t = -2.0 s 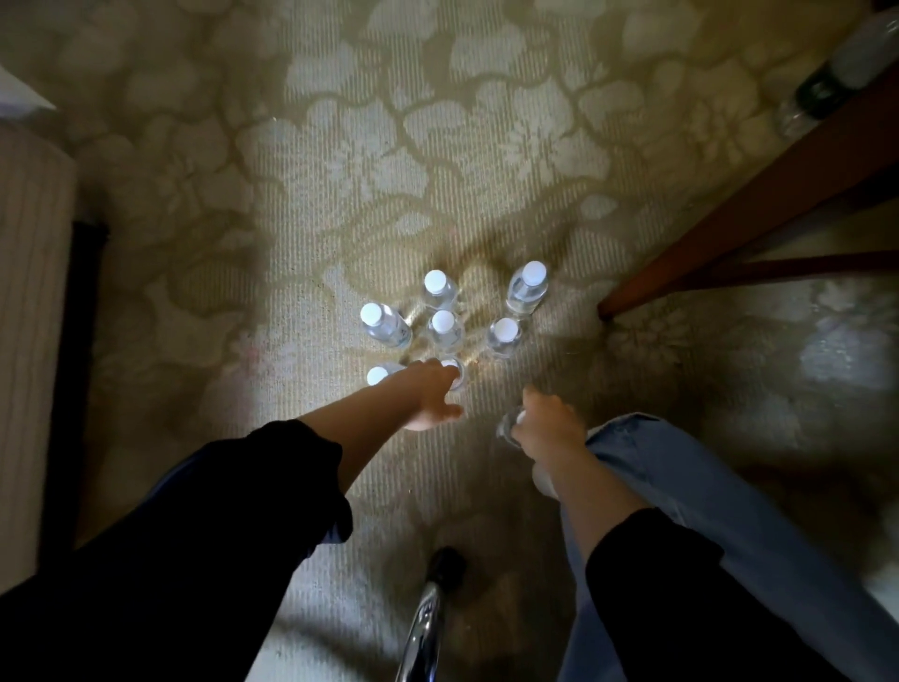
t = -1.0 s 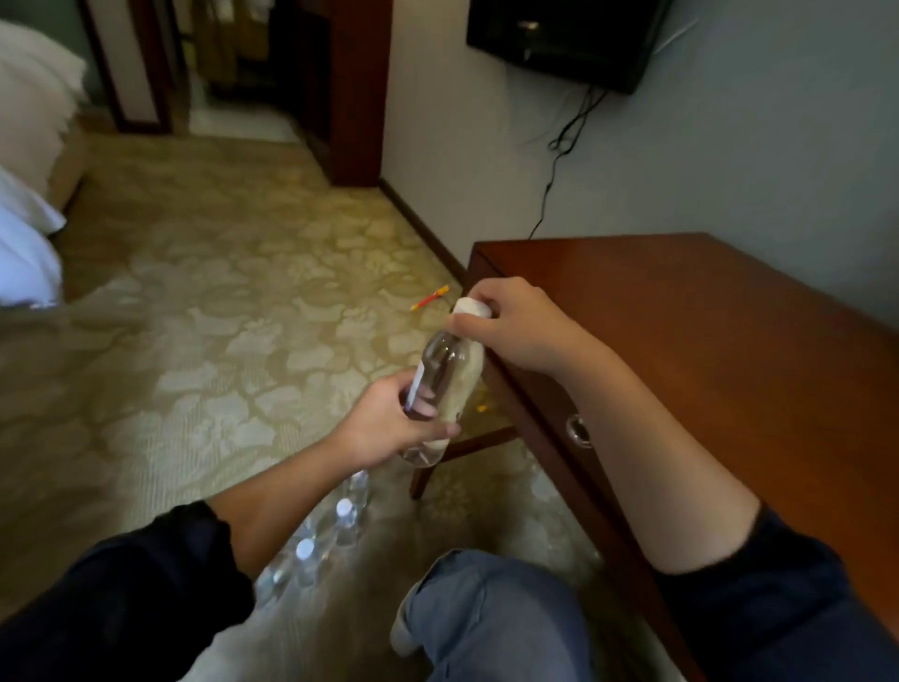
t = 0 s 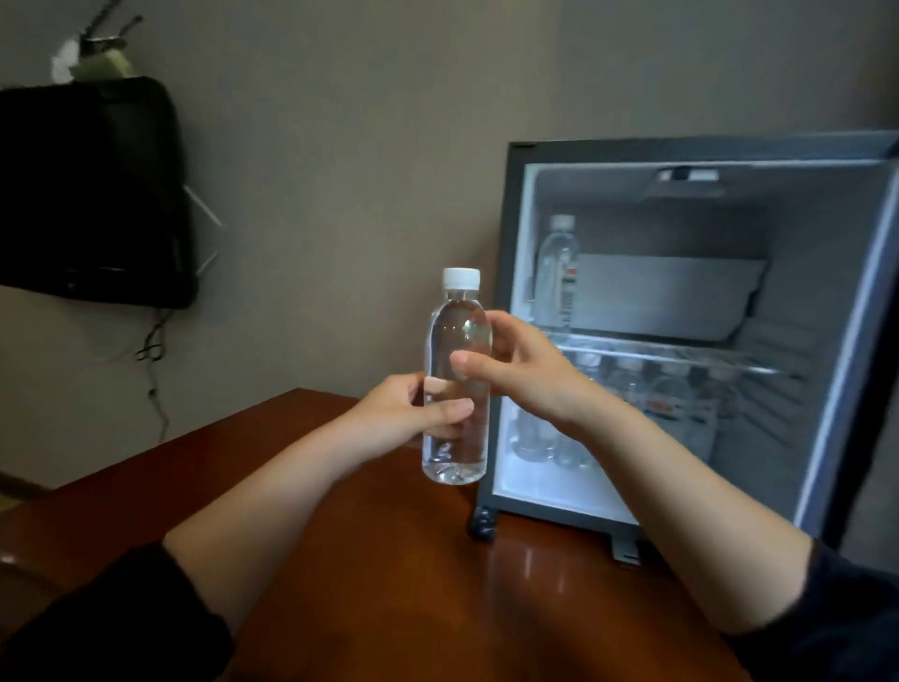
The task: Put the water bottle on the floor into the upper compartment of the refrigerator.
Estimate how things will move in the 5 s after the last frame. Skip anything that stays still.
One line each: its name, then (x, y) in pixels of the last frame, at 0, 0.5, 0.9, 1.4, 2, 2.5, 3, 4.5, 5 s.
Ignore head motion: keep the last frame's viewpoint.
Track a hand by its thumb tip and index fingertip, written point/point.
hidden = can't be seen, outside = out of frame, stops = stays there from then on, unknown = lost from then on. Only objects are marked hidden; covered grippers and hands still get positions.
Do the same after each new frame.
clear water bottle with white cap: (458, 380) (604, 280) (606, 276) (599, 281) stops
left hand: (470, 404)/(474, 394) (603, 314)/(588, 301) (616, 334)/(577, 290) (623, 343)/(586, 310) (578, 363)/(571, 357) (313, 439)/(300, 445) outside outside outside
right hand: (447, 361)/(455, 332) (585, 265)/(614, 254) (594, 260)/(622, 250) (585, 265)/(611, 259) (583, 290)/(585, 293) (330, 398)/(332, 401) outside outside outside

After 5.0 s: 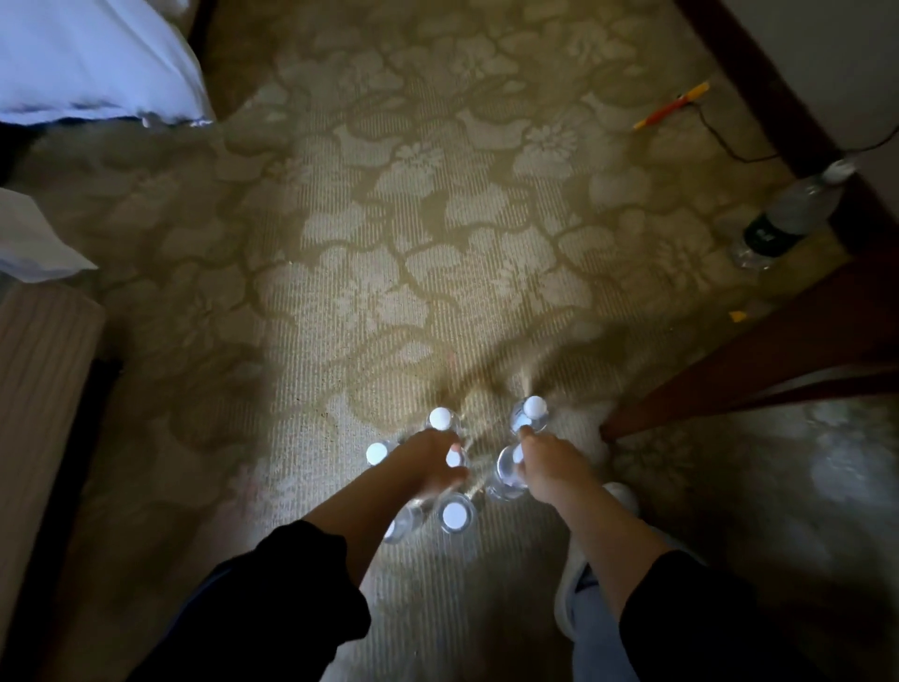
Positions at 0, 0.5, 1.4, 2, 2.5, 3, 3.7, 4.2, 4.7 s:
clear water bottle with white cap: (511, 470) (564, 437) hidden hidden hidden hidden hidden hidden hidden
left hand: (469, 468)/(460, 443) (584, 518)/(558, 400) unknown
right hand: (520, 449)/(521, 432) (593, 394)/(594, 360) unknown

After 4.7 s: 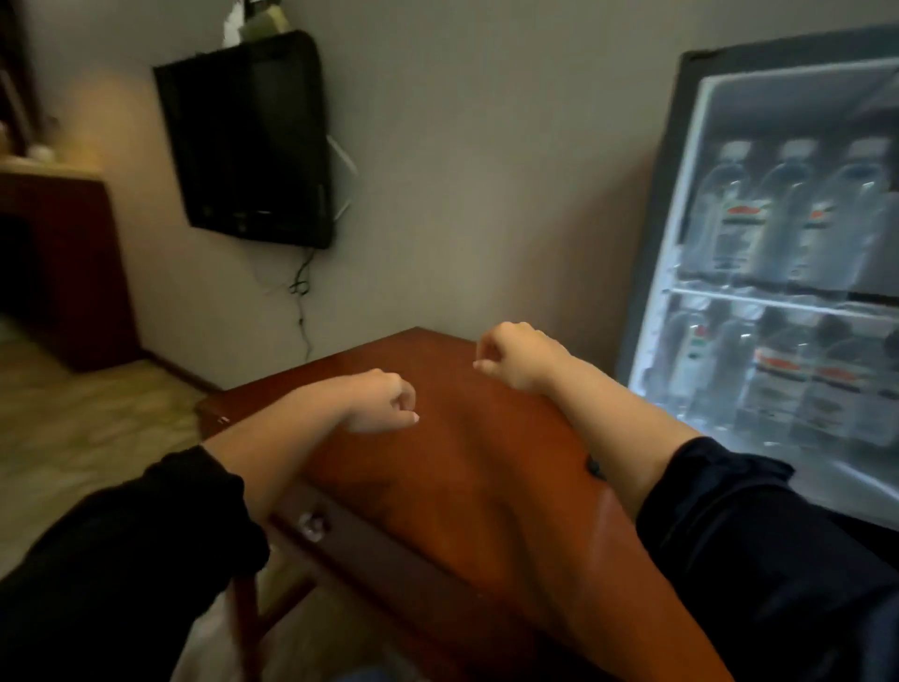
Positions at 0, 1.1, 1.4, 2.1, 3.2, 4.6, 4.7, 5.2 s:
clear water bottle with white cap: outside outside outside outside (59, 507) (846, 253) (877, 235) outside
left hand: (422, 415)/(414, 413) outside outside outside (96, 543)/(81, 537) (871, 283)/(824, 268) (888, 262)/(843, 245) (855, 306)/(826, 282)
right hand: (472, 362)/(476, 363) (112, 637)/(121, 634) (138, 676)/(139, 665) outside (39, 435)/(44, 442) (820, 222)/(848, 202) (850, 201)/(882, 182) outside

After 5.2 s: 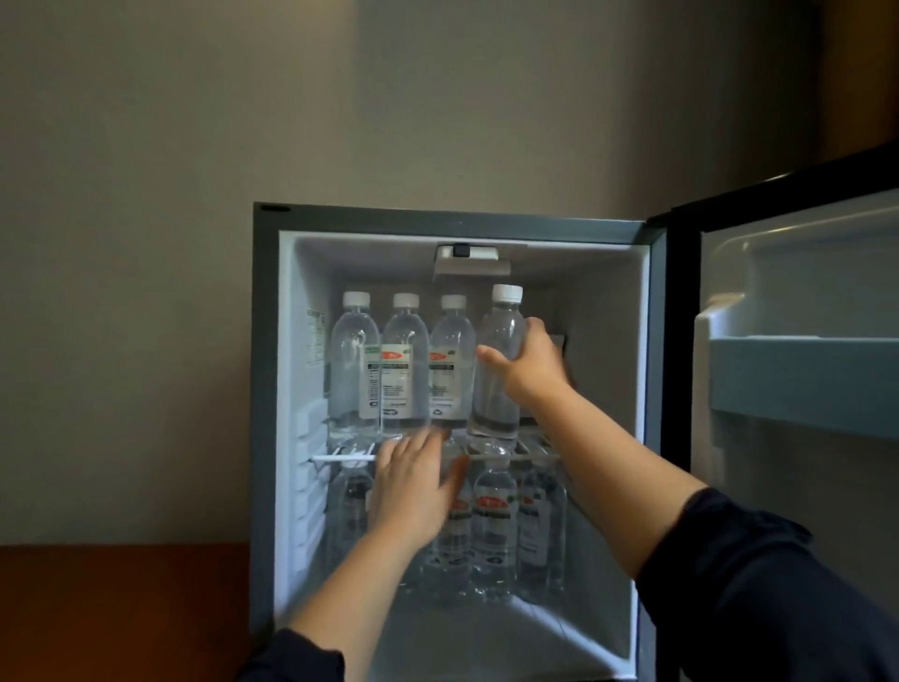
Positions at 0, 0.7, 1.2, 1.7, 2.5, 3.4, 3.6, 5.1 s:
left hand: (467, 451)/(447, 424) (467, 481)/(451, 436) (385, 527)/(382, 512) outside unknown
right hand: (477, 344)/(512, 327) (478, 358)/(510, 349) (420, 442)/(426, 446) outside unknown

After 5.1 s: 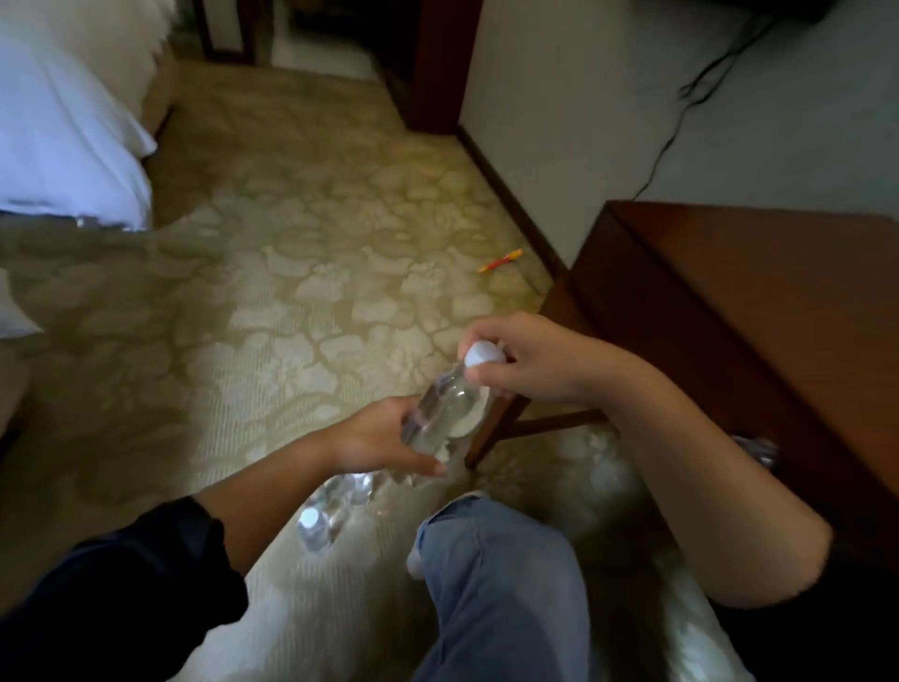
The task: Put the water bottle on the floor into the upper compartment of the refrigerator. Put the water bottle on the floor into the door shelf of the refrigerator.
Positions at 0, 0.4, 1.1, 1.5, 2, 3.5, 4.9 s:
clear water bottle with white cap: (452, 406) (663, 388) hidden hidden hidden hidden hidden
left hand: (444, 471)/(445, 432) (652, 469)/(618, 429) unknown
right hand: (464, 373)/(462, 369) (765, 326)/(795, 230) unknown

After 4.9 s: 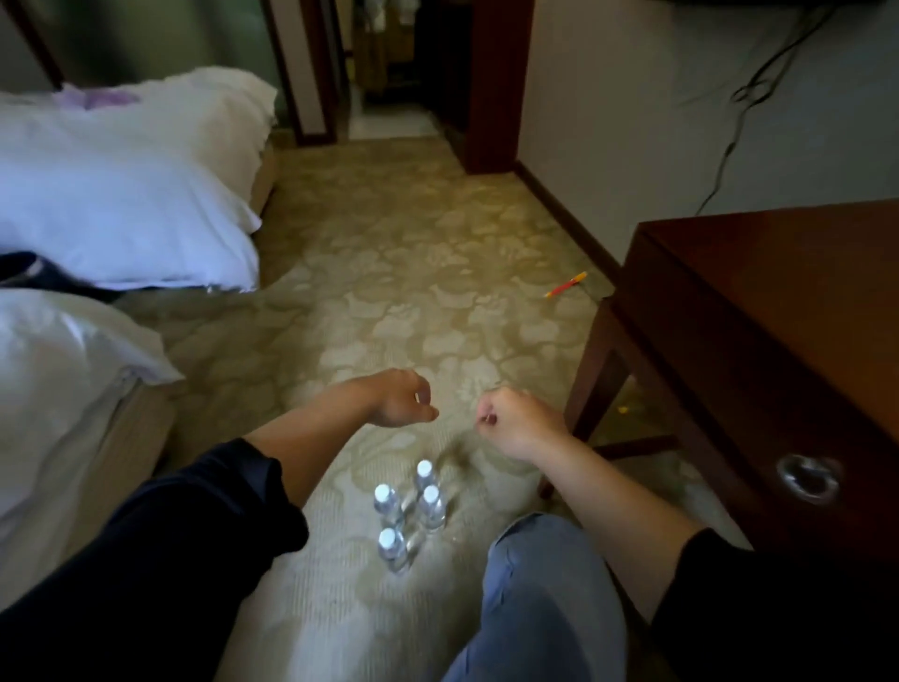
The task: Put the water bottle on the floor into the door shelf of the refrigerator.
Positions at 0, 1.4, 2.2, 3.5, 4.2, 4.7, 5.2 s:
clear water bottle with white cap: (393, 550) (396, 536) (479, 441) hidden hidden hidden hidden
left hand: (440, 410)/(428, 406) (398, 533)/(388, 518) (503, 415)/(478, 403) unknown
right hand: (477, 419)/(473, 423) (422, 493)/(423, 495) (461, 458)/(474, 410) unknown

